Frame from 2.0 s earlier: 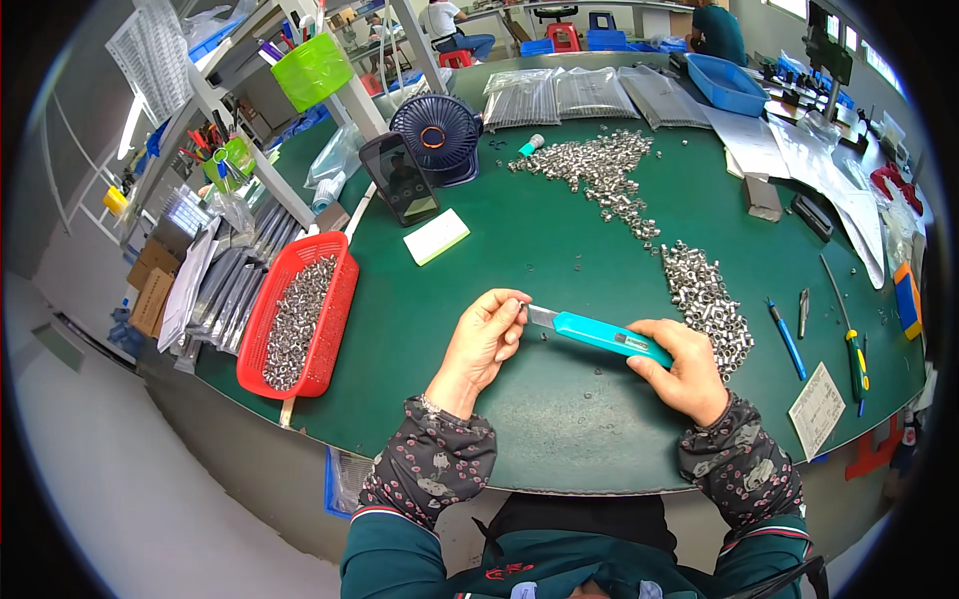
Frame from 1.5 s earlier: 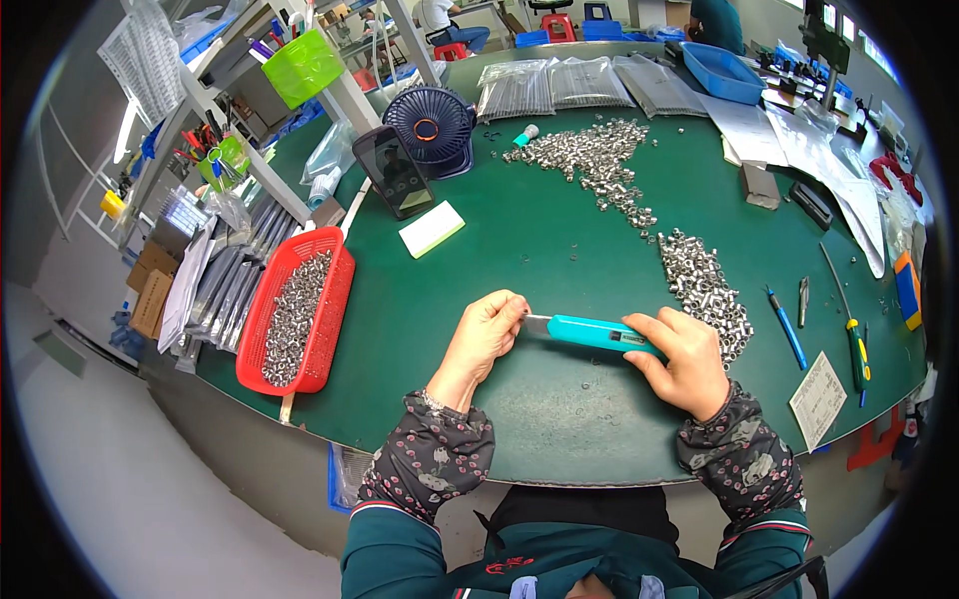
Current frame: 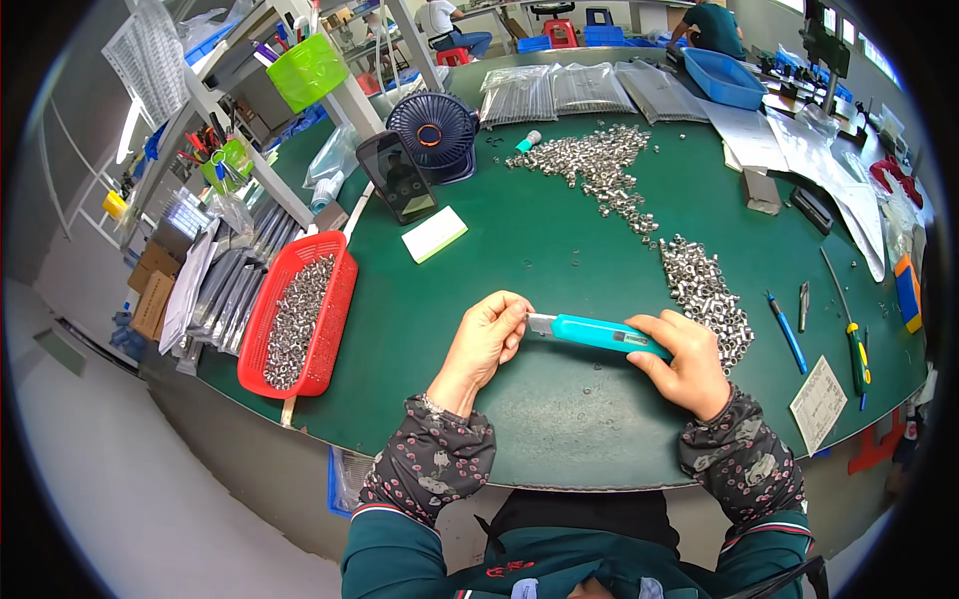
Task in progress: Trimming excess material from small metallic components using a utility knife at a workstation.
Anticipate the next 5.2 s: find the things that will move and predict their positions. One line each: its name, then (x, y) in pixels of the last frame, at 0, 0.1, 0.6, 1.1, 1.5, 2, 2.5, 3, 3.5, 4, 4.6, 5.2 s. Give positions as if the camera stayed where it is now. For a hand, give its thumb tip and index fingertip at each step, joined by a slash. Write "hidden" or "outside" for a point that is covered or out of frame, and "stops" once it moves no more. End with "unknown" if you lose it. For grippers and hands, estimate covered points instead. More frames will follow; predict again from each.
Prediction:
teal utility knife: (601, 335) (595, 336) (620, 303) (632, 287) (685, 242) (721, 215) (689, 230) (615, 303) (596, 333) stops
small silver metal component: hidden hidden hidden hidden hidden hidden hidden (522, 292) (522, 305) (524, 310) (521, 313) (522, 320)
left hand: (520, 302)/(529, 312) (515, 300)/(525, 316) (506, 295)/(521, 303) (360, 281)/(357, 273) (336, 293)/(337, 288) (694, 376)/(694, 348) (682, 355)/(681, 345) (518, 292)/(524, 289) (515, 299)/(525, 299) (517, 298)/(524, 308) (516, 294)/(521, 318) (518, 299)/(514, 324)
right hand: (636, 357)/(637, 326) (635, 358)/(636, 327) (648, 334)/(656, 304) (661, 323)/(667, 291) (697, 285)/(701, 261) (729, 266)/(731, 247) (694, 270)/(699, 251) (642, 337)/(646, 307) (624, 362)/(624, 334) (627, 355)/(630, 328) (627, 357)/(630, 329) (637, 356)/(635, 321)

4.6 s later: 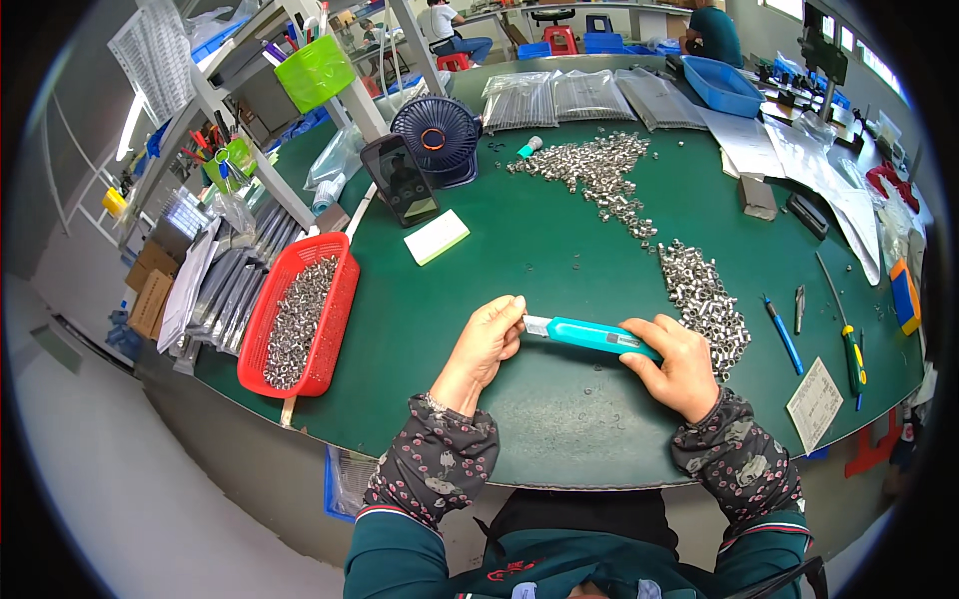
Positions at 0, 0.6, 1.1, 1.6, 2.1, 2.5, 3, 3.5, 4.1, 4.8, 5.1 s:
teal utility knife: (593, 337) (594, 335) (617, 319) (601, 329) (597, 339) (596, 337) (595, 339) (594, 336) (604, 326) (602, 338) (600, 338)
left hand: (518, 297)/(522, 320) (520, 301)/(516, 326) (506, 293)/(522, 299) (514, 297)/(521, 295) (520, 300)/(528, 315) (522, 303)/(527, 323) (516, 297)/(522, 323) (504, 291)/(514, 314) (512, 297)/(523, 294) (521, 301)/(530, 307) (525, 306)/(531, 319)
right hand: (627, 358)/(631, 330) (637, 357)/(636, 322) (647, 344)/(653, 316) (632, 358)/(637, 332) (627, 364)/(630, 343) (637, 358)/(641, 331) (633, 360)/(638, 333) (637, 358)/(641, 331) (637, 351)/(646, 324) (632, 363)/(634, 340) (635, 360)/(641, 331)

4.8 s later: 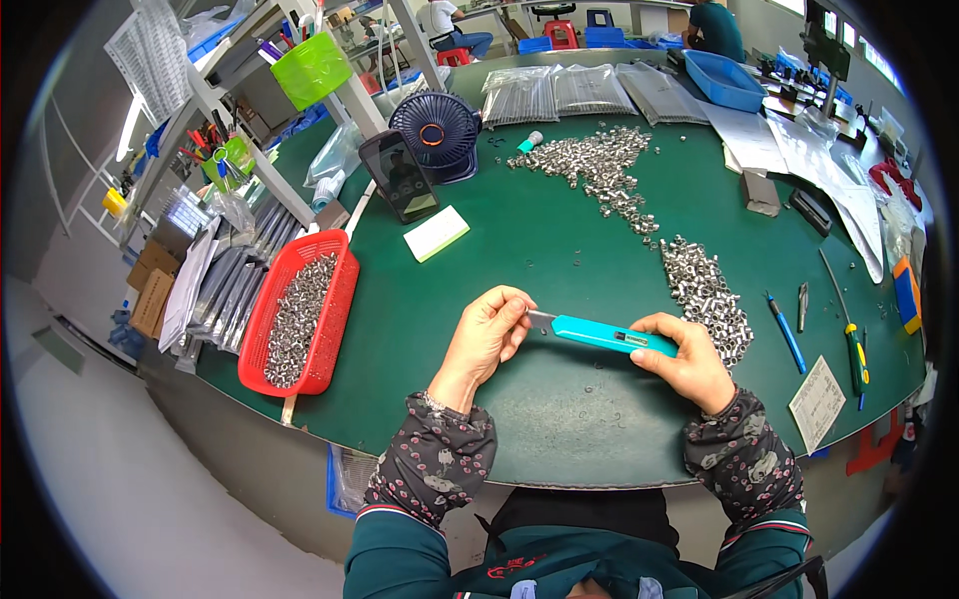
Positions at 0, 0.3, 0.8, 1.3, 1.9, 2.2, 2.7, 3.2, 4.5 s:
teal utility knife: (602, 335) (601, 336) (591, 339) (595, 334) (602, 330) (614, 311) (595, 332) (611, 314) (715, 220)
left hand: (521, 298)/(530, 304) (525, 303)/(531, 316) (508, 291)/(521, 314) (505, 289)/(525, 302) (520, 296)/(532, 302) (509, 290)/(523, 292) (513, 293)/(527, 291) (512, 293)/(519, 286) (517, 313)/(512, 293)
right hand: (633, 361)/(635, 338) (636, 358)/(642, 329) (640, 360)/(636, 333) (633, 358)/(639, 328) (634, 357)/(637, 332) (644, 341)/(650, 321) (628, 355)/(625, 346) (643, 344)/(650, 322) (722, 268)/(724, 257)

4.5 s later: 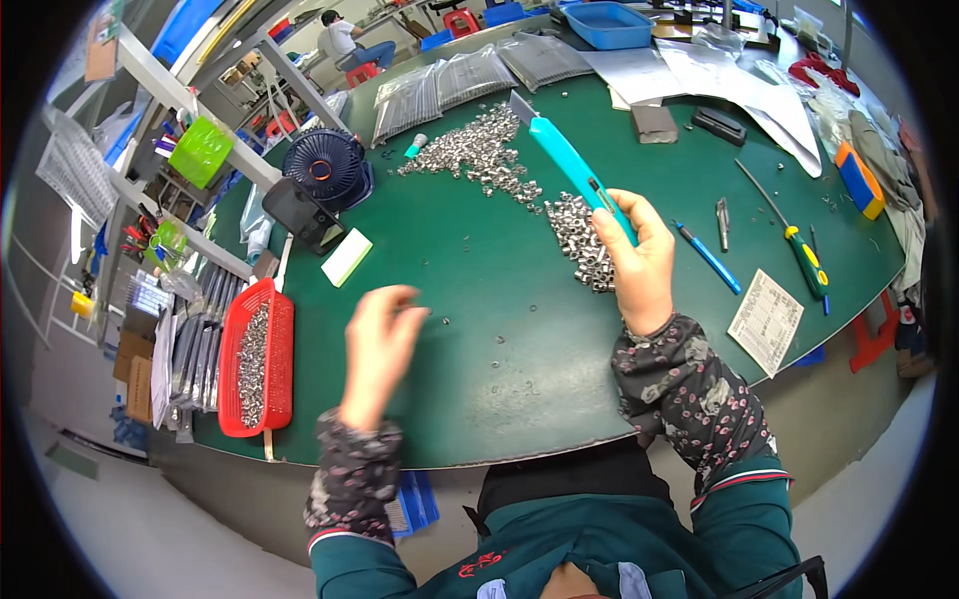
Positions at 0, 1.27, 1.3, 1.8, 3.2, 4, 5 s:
teal utility knife: (574, 169) (555, 199) (556, 197) (508, 254) (489, 309) (515, 254) (493, 312)
small silver metal component: hidden hidden hidden (431, 280) (424, 307) (413, 296) (423, 306)
left hand: (417, 313)/(408, 296) (577, 277)/(574, 265) (580, 275)/(577, 264) (427, 287)/(428, 279) (413, 293)/(425, 306) (402, 291)/(418, 291) (415, 300)/(426, 300)
right hand: (593, 215)/(599, 202) (580, 237)/(587, 215) (582, 236)/(588, 215) (548, 279)/(553, 255) (528, 319)/(526, 295) (552, 285)/(551, 255) (529, 324)/(528, 299)

